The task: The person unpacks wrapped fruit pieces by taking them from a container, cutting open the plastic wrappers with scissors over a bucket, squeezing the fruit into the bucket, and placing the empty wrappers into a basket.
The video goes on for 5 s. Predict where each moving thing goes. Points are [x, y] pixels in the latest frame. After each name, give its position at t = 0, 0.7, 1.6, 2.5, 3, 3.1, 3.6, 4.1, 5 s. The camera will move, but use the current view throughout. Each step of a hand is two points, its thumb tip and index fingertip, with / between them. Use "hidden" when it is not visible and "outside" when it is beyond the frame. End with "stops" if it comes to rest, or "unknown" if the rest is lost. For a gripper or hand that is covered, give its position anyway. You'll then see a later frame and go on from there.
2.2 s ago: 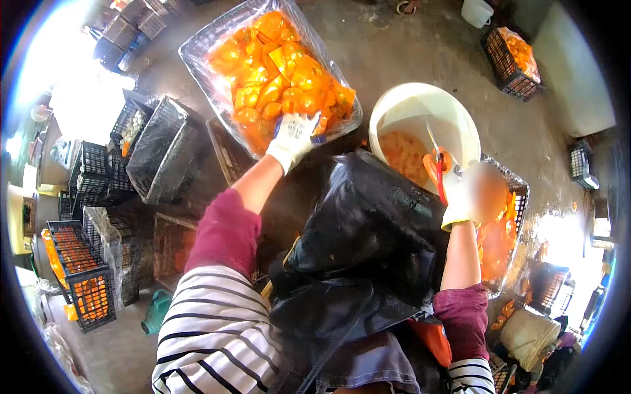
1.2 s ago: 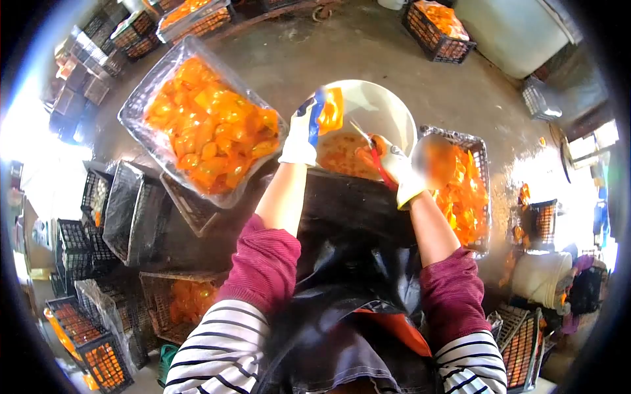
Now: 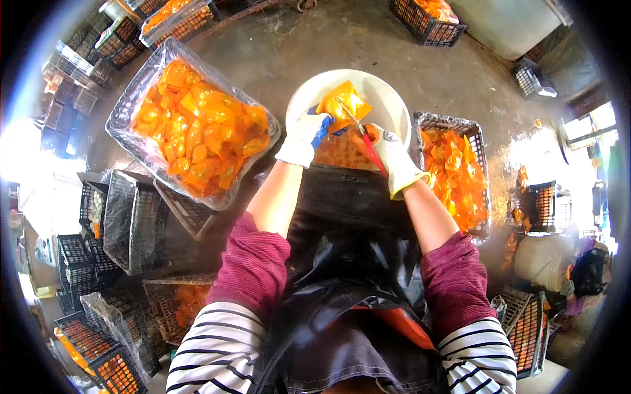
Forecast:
red-handled scissors: [363, 134] [362, 140] [362, 137] [397, 127] [393, 132] [394, 132] [390, 127] [363, 145] [363, 136]
orange plastic fruit packet: hidden hidden hidden hidden [211, 115] [214, 103] [270, 108] [313, 103] [340, 99]
left hand: [326, 119]/[328, 107] [323, 111]/[319, 97] [335, 107]/[330, 98] [213, 147]/[200, 142] [194, 116]/[201, 107] [215, 100]/[214, 97] [275, 108]/[272, 102] [294, 87]/[309, 88] [331, 100]/[330, 96]
right hand: [358, 139]/[357, 136] [362, 138]/[356, 134] [362, 137]/[357, 132] [413, 107]/[390, 105] [398, 114]/[381, 114] [397, 115]/[379, 114] [387, 115]/[372, 118] [357, 145]/[351, 131] [359, 136]/[358, 131]

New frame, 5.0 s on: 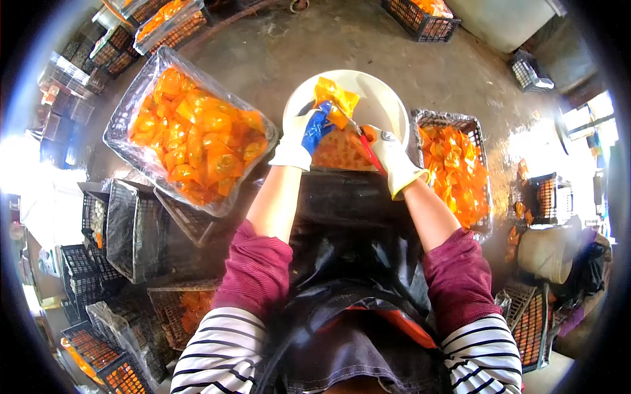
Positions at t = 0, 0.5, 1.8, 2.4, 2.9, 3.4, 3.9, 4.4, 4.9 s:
red-handled scissors: [361, 137] [360, 139] [365, 138] [417, 136] [402, 133] [386, 150] [352, 145] stops
orange plastic fruit packet: hidden hidden hidden [219, 148] [217, 151] [293, 106] [321, 105] stops
left hand: [327, 102]/[326, 98] [339, 111]/[336, 105] [332, 117]/[328, 102] [237, 175]/[233, 146] [206, 140]/[216, 134] [284, 92]/[293, 89] [307, 89]/[322, 85] [304, 92]/[320, 88] [303, 94]/[316, 87]
right hand: [356, 137]/[355, 132] [352, 134]/[352, 129] [367, 132]/[361, 129] [431, 113]/[404, 109] [408, 112]/[387, 112] [376, 126]/[364, 123] [337, 147]/[335, 140] [334, 147]/[333, 146] [333, 140]/[329, 137]

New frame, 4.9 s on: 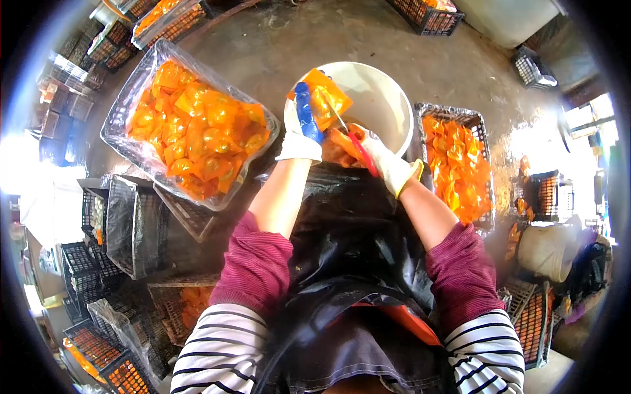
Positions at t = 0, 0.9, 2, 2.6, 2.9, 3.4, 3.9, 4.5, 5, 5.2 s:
red-handled scissors: [352, 137] [360, 133] [361, 131] [363, 130] [361, 129] [367, 127] [425, 135] [413, 126] [382, 130] [371, 132]
orange plastic fruit packet: [324, 98] [341, 96] [339, 97] [345, 99] [346, 99] [352, 92] hidden hidden hidden hidden
orange plastic fruit packet: hidden hidden hidden hidden hidden hidden hidden [243, 142] [298, 98] [314, 103]
left hand: [306, 86]/[319, 79] [342, 106]/[336, 100] [342, 113]/[339, 106] [337, 103]/[335, 97] [327, 105]/[331, 98] [319, 100]/[320, 89] [252, 122]/[246, 115] [246, 142]/[245, 137] [286, 80]/[295, 78] [292, 82]/[309, 78]
right hand: [337, 133]/[332, 131] [349, 137]/[344, 128] [357, 129]/[349, 123] [355, 127]/[345, 123] [357, 124]/[347, 121] [367, 121]/[359, 117] [449, 115]/[419, 104] [422, 107]/[399, 106] [371, 120]/[363, 118] [361, 133]/[357, 125]

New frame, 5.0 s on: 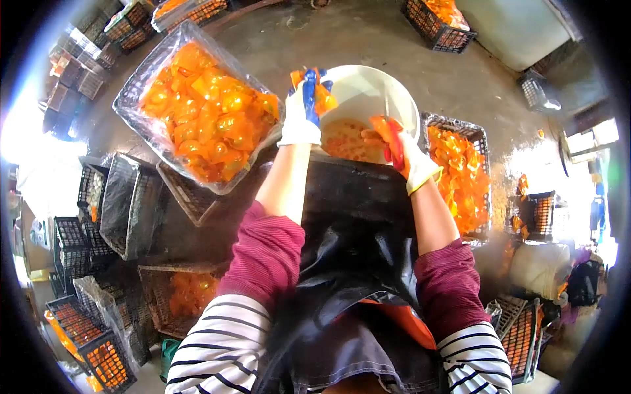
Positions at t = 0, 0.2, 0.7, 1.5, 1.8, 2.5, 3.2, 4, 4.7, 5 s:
red-handled scissors: [391, 130] [380, 132] [373, 128] [375, 128] [373, 127] [371, 130] [372, 130] [369, 131] [433, 137] [417, 128]
orange plastic fruit packet: [317, 92] [331, 98] [342, 89] [348, 83] [337, 90] [348, 95] [353, 98] [353, 99] hidden hidden
left hand: [307, 73]/[315, 72] [313, 76]/[328, 74] [324, 76]/[337, 72] [320, 73]/[331, 74] [324, 82]/[324, 81] [341, 90]/[340, 83] [344, 113]/[339, 105] [343, 96]/[345, 90] [221, 100]/[226, 95] [249, 125]/[224, 108]
right hand: [382, 120]/[375, 117] [370, 133]/[367, 125] [363, 132]/[359, 125] [369, 128]/[367, 125] [363, 129]/[370, 119] [361, 131]/[364, 127] [362, 131]/[358, 120] [360, 128]/[357, 125] [457, 124]/[430, 109] [435, 107]/[410, 100]

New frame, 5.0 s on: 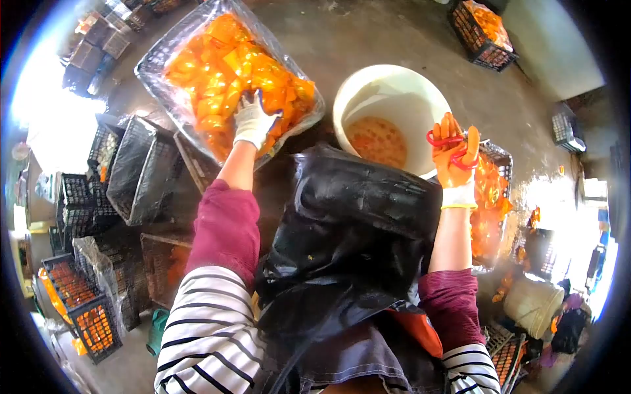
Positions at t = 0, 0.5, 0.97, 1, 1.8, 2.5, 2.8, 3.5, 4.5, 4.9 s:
red-handled scissors: [455, 148] [448, 140] [409, 147] [411, 148] [410, 142] [410, 139] stops
orange plastic fruit packet: hidden [248, 91] [372, 91] [374, 91] [381, 98] [381, 92] [378, 94] [387, 98] [394, 100] [396, 104]
left hand: [279, 110]/[255, 87] [240, 85]/[246, 80] [366, 78]/[370, 77] [367, 78]/[371, 78] [377, 83]/[381, 80] [385, 93]/[379, 82] [381, 90]/[378, 83] [387, 105]/[384, 89] [387, 112]/[385, 106] [378, 105]/[374, 102]
right hand: [477, 130]/[454, 118] [457, 129]/[438, 121] [398, 150]/[397, 135] [399, 150]/[397, 135] [402, 136]/[397, 128] [397, 134]/[394, 134] [396, 137]/[393, 132] [399, 135]/[401, 132] [400, 136]/[400, 128] [402, 139]/[403, 127]

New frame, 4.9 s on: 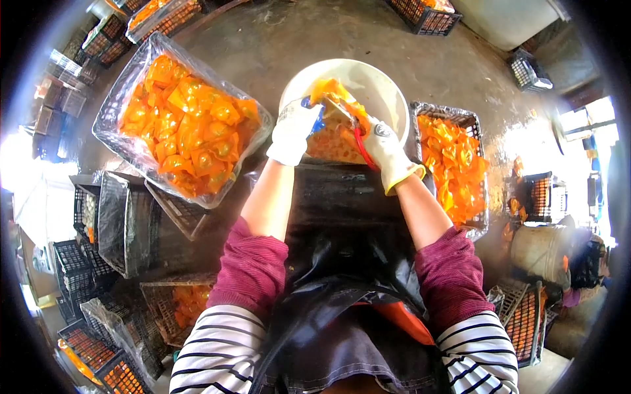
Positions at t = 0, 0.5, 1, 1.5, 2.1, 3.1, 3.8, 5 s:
red-handled scissors: [355, 127] [355, 131] [353, 134] [355, 135] [359, 128] [413, 128] [414, 132] [379, 115]
orange plastic fruit packet: [336, 98] [326, 92] [321, 93] [326, 98] [334, 91] hidden hidden hidden
left hand: [318, 104]/[315, 102] [322, 93]/[323, 88] [317, 94]/[318, 90] [331, 106]/[326, 88] [338, 109]/[330, 88] [269, 104]/[261, 88] [234, 171]/[223, 149] [281, 82]/[268, 74]
right hand: [350, 131]/[348, 119] [339, 132]/[336, 125] [339, 134]/[337, 125] [348, 128]/[344, 122] [350, 129]/[346, 122] [435, 108]/[411, 100] [430, 107]/[409, 106] [379, 107]/[363, 110]

